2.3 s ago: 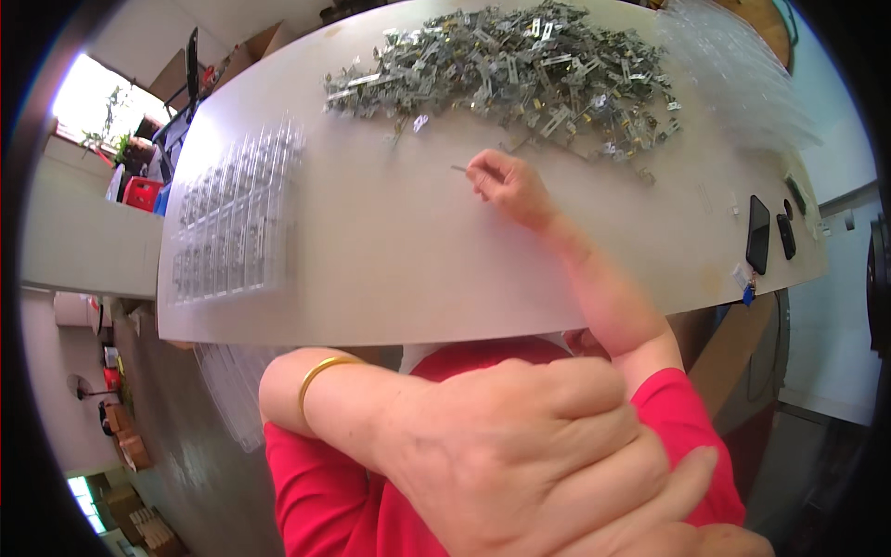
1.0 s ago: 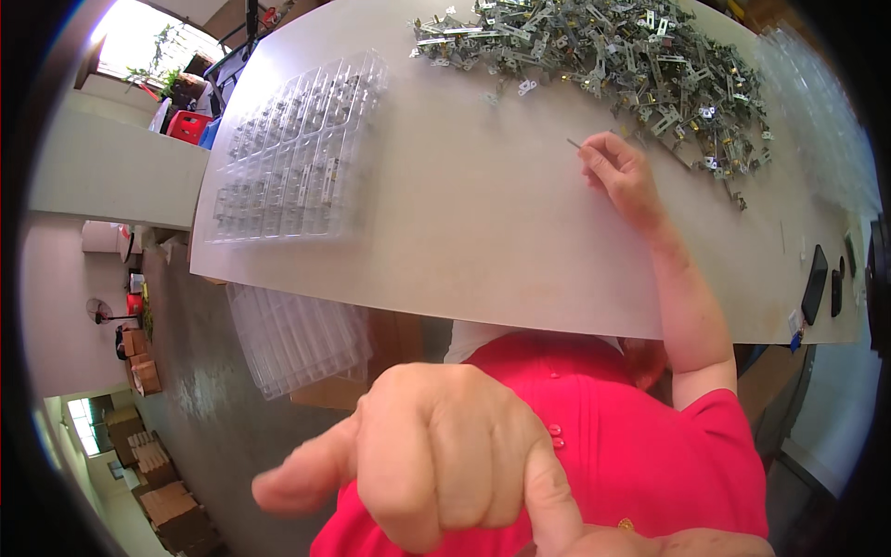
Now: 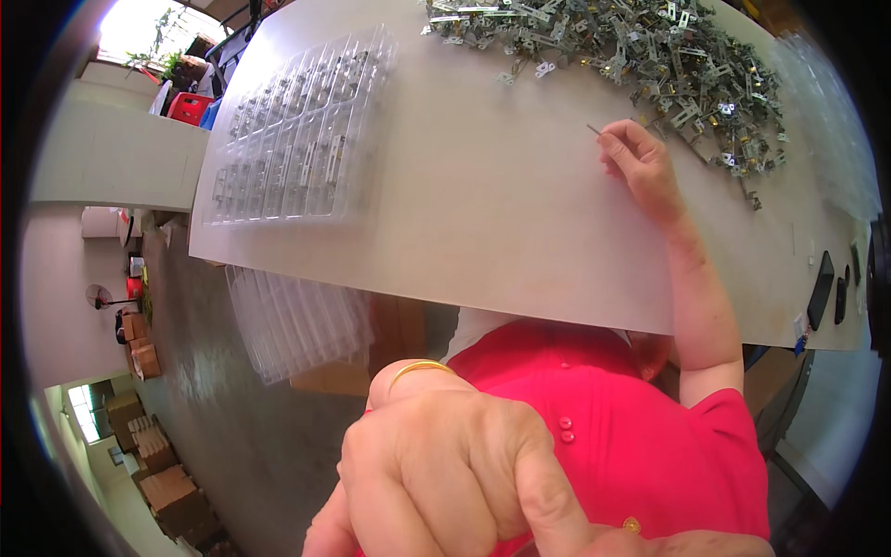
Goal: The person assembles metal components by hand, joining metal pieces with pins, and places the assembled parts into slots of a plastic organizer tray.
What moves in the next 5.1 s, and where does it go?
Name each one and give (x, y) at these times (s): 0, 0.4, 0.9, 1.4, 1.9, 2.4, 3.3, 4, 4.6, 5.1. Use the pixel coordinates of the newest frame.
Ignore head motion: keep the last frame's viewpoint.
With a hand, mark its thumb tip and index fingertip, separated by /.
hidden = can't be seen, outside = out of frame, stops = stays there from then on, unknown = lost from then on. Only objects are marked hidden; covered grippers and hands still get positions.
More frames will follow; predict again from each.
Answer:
thin metal pin tool: (594, 131) (592, 131) (595, 130) (598, 128) (607, 125) (611, 125) (608, 123) (601, 123) (596, 128) (590, 136)
clear plastic slotted tray: (299, 317) (299, 317) (299, 317) (299, 317) (299, 317) (299, 317) (299, 308) (256, 368) (194, 282) (271, 149)
left hand: outside/(426, 548) (324, 286)/(436, 350) (371, 220)/(428, 249) (325, 236)/(365, 263) (579, 429)/(576, 406) (572, 456)/(556, 454) (304, 314)/(299, 318) (268, 391)/(266, 394) (211, 334)/(213, 339) (242, 187)/(240, 196)
right hand: (602, 137)/(600, 143) (601, 136)/(598, 144) (604, 136)/(601, 141) (607, 135)/(602, 138) (614, 132)/(609, 134) (619, 132)/(613, 132) (614, 131)/(609, 133) (607, 130)/(601, 133) (603, 133)/(600, 137) (599, 141)/(598, 148)

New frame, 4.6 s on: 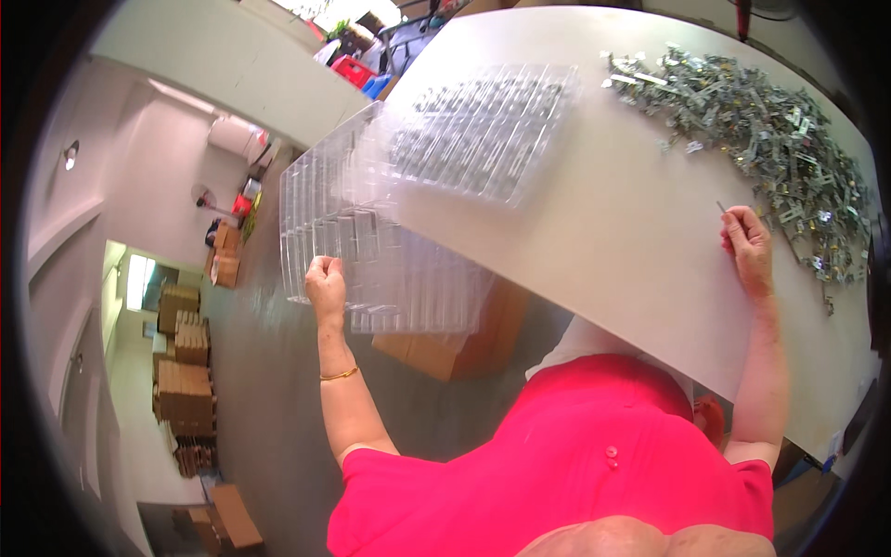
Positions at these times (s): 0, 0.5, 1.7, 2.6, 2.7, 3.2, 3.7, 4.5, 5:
clear plastic slotted tray: (341, 209) (458, 130) (477, 126) stops
left hand: (335, 258)/(334, 263) (421, 151)/(415, 158) (445, 151)/(435, 157) (335, 164)/(337, 170) (340, 164)/(344, 172) (357, 162)/(363, 170) (354, 164)/(358, 174) (551, 342)/(549, 341) (513, 371)/(507, 377)

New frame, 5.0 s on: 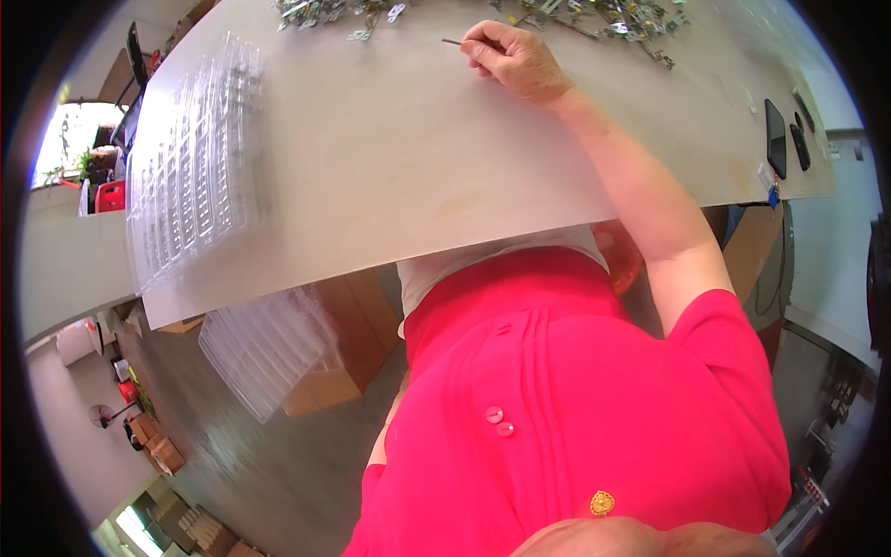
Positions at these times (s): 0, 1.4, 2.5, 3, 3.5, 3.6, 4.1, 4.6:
thin metal pin tool: (454, 43) (495, 15) (470, 61) (466, 101) (457, 90) (448, 89) (424, 83) (438, 56)
red plastic stool: hidden (439, 300) hidden (367, 396) (346, 384) (350, 388) hidden hidden
left hand: (408, 334)/(410, 341) (444, 305)/(464, 300) (441, 216)/(455, 230) (467, 198)/(473, 218) (451, 239)/(451, 259) (443, 245)/(442, 265) (412, 275)/(405, 292) (416, 146)/(420, 183)
right hand: (465, 46)/(465, 53) (501, 21)/(500, 23) (478, 63)/(480, 70) (477, 107)/(476, 100) (472, 96)/(471, 94) (466, 97)/(465, 96) (440, 89)/(443, 91) (450, 63)/(451, 68)

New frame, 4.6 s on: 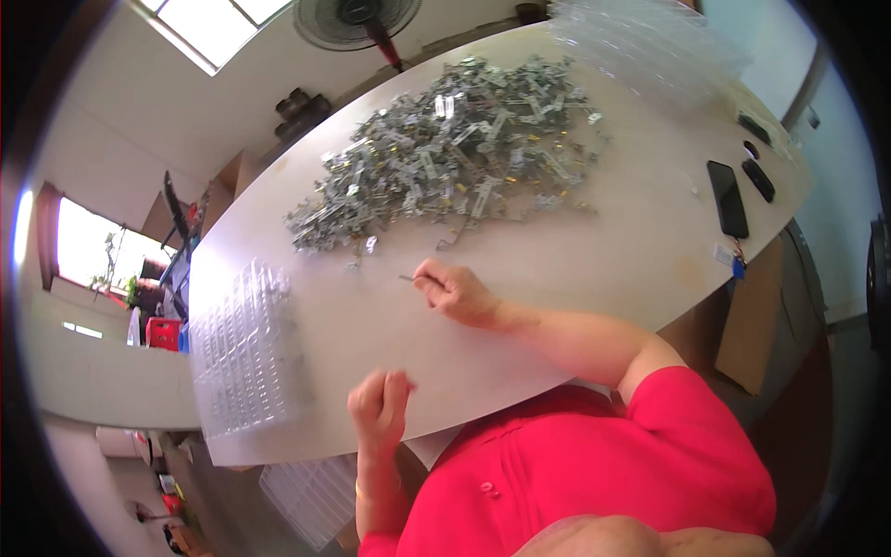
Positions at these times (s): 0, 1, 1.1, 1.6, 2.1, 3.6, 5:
thin metal pin tool: (408, 278) (423, 274) (422, 274) (425, 278) (426, 278) (420, 282) (427, 262)
left hand: (396, 370)/(406, 392) (354, 249)/(352, 249) (357, 252)/(354, 251) (344, 258)/(342, 259) (335, 258)/(337, 260) (342, 213)/(345, 198) (387, 258)/(392, 247)
right hand: (418, 283)/(420, 286) (433, 280)/(437, 283) (433, 281)/(437, 284) (434, 284)/(437, 287) (435, 282)/(439, 285) (431, 288)/(434, 289) (433, 270)/(437, 276)

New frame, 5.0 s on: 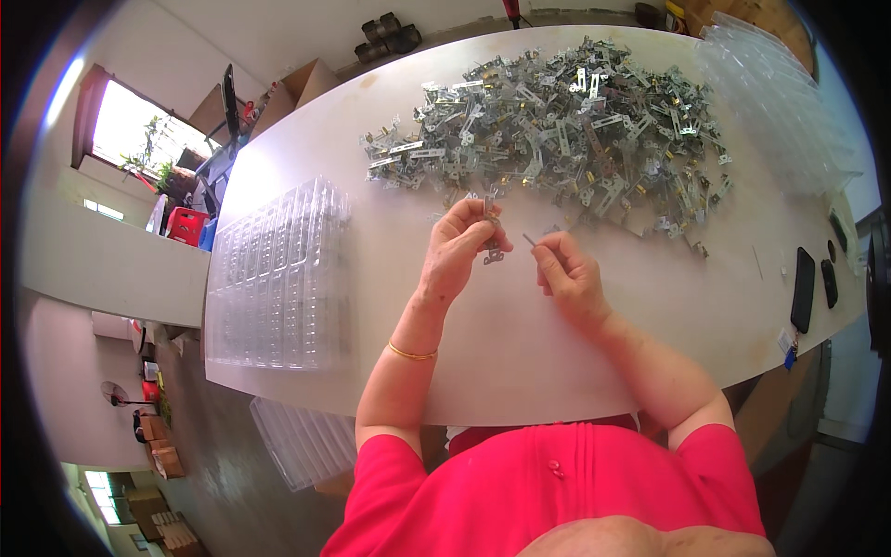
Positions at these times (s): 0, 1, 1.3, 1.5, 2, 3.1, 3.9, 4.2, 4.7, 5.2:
thin metal pin tool: (530, 241) (506, 217) (506, 217) (505, 218) (506, 223) (505, 223) (501, 227) (508, 228) (496, 237) (516, 222)
stamped metal bracket: (491, 230) (477, 230) (477, 230) (481, 233) (494, 242) (468, 239) (492, 241) (505, 263) (475, 251) (485, 237)
left hand: (489, 222)/(497, 211) (480, 220)/(485, 231) (476, 221)/(482, 228) (482, 225)/(484, 230) (494, 241)/(493, 243) (468, 222)/(475, 228) (477, 236)/(481, 242) (493, 256)/(494, 261) (477, 228)/(485, 241) (473, 238)/(491, 213)
right hand: (535, 252)/(535, 259) (514, 227)/(514, 231) (514, 227)/(514, 231) (513, 228)/(513, 225) (513, 231)/(514, 230) (511, 233)/(514, 238) (512, 232)/(504, 236) (509, 237)/(506, 241) (503, 249)/(504, 244) (523, 229)/(518, 224)

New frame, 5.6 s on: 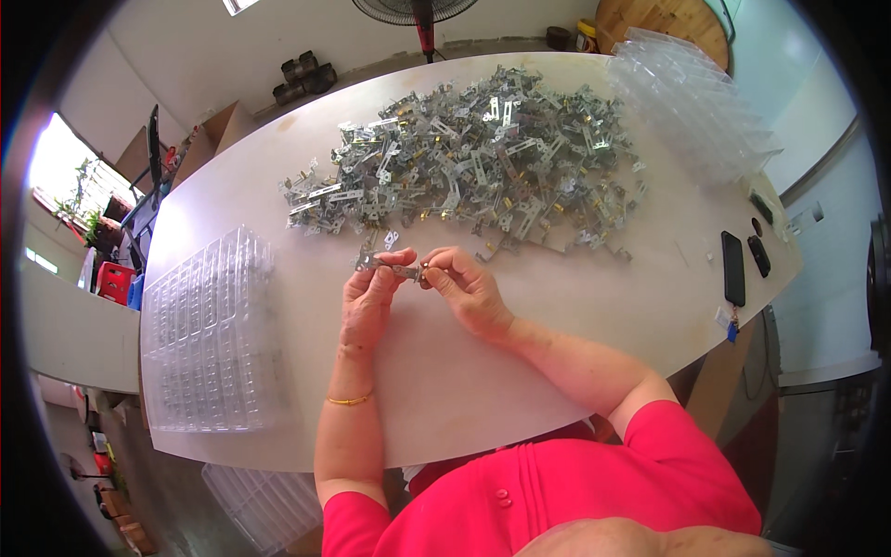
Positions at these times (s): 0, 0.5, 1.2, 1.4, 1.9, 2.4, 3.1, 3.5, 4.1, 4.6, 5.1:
thin metal pin tool: (423, 267) (420, 267) (423, 262) (422, 261) (428, 260) (424, 260) (420, 256) (423, 258) (429, 249) stops
stamped metal bracket: (398, 269) (402, 270) (403, 270) (409, 271) (426, 281) (394, 276) (418, 272) (424, 279) (408, 268) (425, 272) (409, 263)
left hand: (382, 267)/(396, 255) (392, 262)/(405, 277) (396, 264)/(404, 278) (405, 268)/(410, 283) (423, 282)/(421, 290) (387, 259)/(397, 280) (405, 273)/(409, 286) (410, 278)/(411, 293) (416, 277)/(407, 280) (423, 287)/(428, 270) (408, 276)/(413, 259)
right hand: (432, 273)/(428, 270) (429, 276)/(429, 273) (431, 271)/(433, 267) (433, 271)/(434, 260) (435, 268)/(436, 265) (431, 268)/(433, 274) (434, 268)/(427, 275) (442, 266)/(424, 271) (436, 260)/(431, 257) (441, 255)/(433, 256) (438, 260)/(437, 253)

